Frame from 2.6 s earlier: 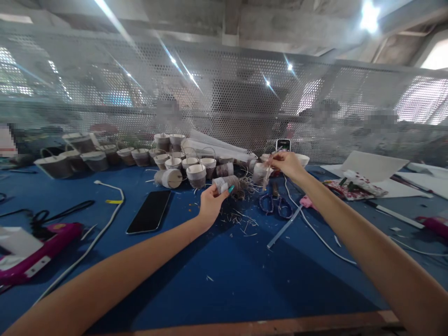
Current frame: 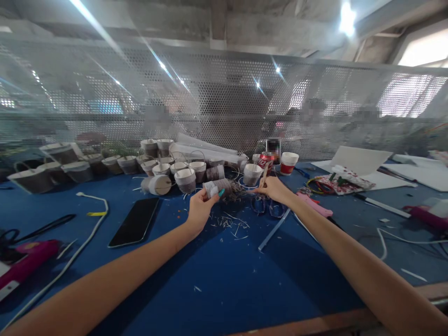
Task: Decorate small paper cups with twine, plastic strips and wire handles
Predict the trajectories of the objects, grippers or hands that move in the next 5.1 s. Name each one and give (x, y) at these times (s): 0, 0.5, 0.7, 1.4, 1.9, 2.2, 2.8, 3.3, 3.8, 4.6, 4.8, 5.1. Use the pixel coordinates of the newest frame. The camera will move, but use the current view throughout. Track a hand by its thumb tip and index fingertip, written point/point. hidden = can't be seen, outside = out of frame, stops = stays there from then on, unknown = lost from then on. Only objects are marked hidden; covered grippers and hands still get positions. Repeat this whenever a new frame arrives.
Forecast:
thin wooden stick: (264, 177) (255, 183) (252, 188) (248, 194) (247, 194) (245, 196) (246, 198) (250, 185) (256, 181) (238, 181) (232, 193) (229, 190)
right hand: (250, 190)/(263, 193) (254, 181)/(258, 184) (253, 186)/(258, 182) (258, 170)/(261, 182) (266, 165)/(266, 174) (275, 174)/(283, 165) (246, 196)/(249, 200) (250, 185)/(249, 185) (255, 175)/(250, 183) (244, 186)/(242, 192) (239, 194)/(237, 199) (239, 194)/(239, 200)

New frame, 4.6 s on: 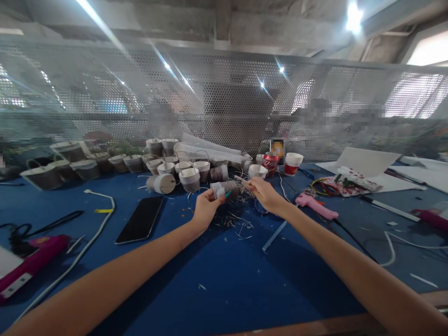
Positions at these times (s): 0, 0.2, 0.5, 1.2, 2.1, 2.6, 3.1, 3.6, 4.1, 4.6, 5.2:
thin wooden stick: (243, 181) (236, 192) (234, 190) (236, 187) (234, 197) (234, 200) (235, 195) (234, 203) (234, 200) stops
left hand: (229, 196)/(226, 189) (230, 196)/(228, 190) (232, 197)/(230, 192) (232, 198)/(229, 193) (232, 202)/(230, 193) (232, 205)/(231, 195) (233, 200)/(231, 195) (231, 197)/(229, 192) (231, 197)/(229, 192) (234, 206)/(231, 193) (233, 205)/(229, 194)
right hand: (248, 186)/(246, 192) (243, 194)/(241, 199) (243, 194)/(243, 200) (245, 190)/(248, 196) (246, 197)/(244, 202) (245, 198)/(247, 204) stops

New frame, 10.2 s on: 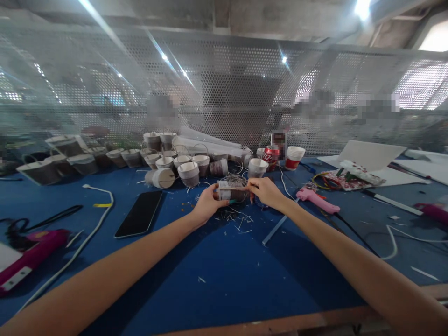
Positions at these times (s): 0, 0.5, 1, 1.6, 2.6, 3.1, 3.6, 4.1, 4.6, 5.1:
thin wooden stick: (234, 189) (237, 180) (235, 191) (236, 191) (235, 188) (240, 171) (235, 192) stops
right hand: (247, 187)/(251, 195) (248, 181)/(252, 191) (246, 189)/(251, 197) (244, 191)/(250, 195) (245, 190)/(250, 193) (249, 177)/(254, 189) (242, 195)/(248, 197) (243, 194)/(250, 198) (244, 189)/(252, 199) (241, 197)/(248, 196)

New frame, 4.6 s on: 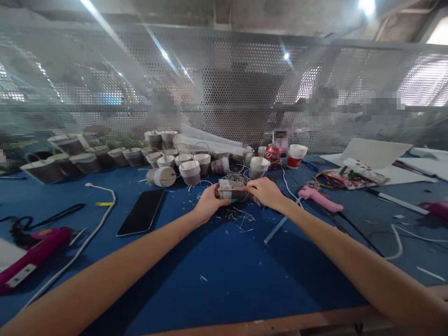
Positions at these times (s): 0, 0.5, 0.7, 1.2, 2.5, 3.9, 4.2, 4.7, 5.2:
thin wooden stick: (236, 189) (236, 191) (236, 190) (235, 187) (243, 169) (237, 189) (236, 188) stops
right hand: (245, 187)/(254, 197) (242, 196)/(250, 194) (242, 193)/(250, 199) (245, 190)/(252, 200) (252, 174)/(256, 185) (246, 189)/(252, 194) (248, 186)/(252, 194) (245, 190)/(251, 190) (247, 185)/(252, 194)

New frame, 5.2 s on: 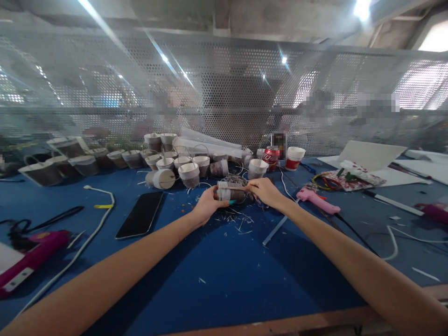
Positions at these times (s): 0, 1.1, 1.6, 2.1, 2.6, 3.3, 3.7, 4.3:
twine-wrapped paper cup: (230, 191) (231, 191) (231, 192) (231, 192) (230, 192) (231, 191) (229, 188) (231, 182)
thin wooden stick: (234, 189) (244, 167) (236, 185) (233, 189) (235, 189) (242, 168) (254, 177) hidden
left hand: (233, 203)/(228, 189) (234, 204)/(228, 188) (231, 203)/(227, 189) (232, 204)/(227, 189) (231, 205)/(228, 190) (233, 204)/(229, 189) (232, 197)/(225, 184) (228, 193)/(216, 176)
right hand: (246, 187)/(251, 196) (253, 174)/(255, 186) (245, 186)/(249, 192) (243, 189)/(249, 198) (244, 190)/(250, 195) (250, 173)/(255, 189) (255, 178)/(260, 180) (234, 194)/(238, 182)

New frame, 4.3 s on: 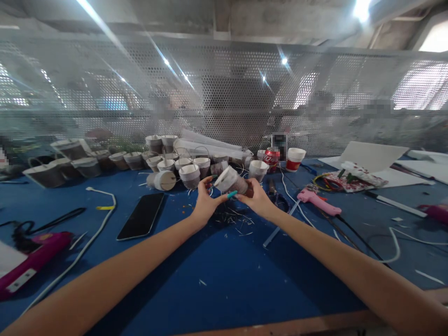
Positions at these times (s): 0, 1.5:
right hand: (234, 195)/(239, 183) (230, 203)/(225, 189)

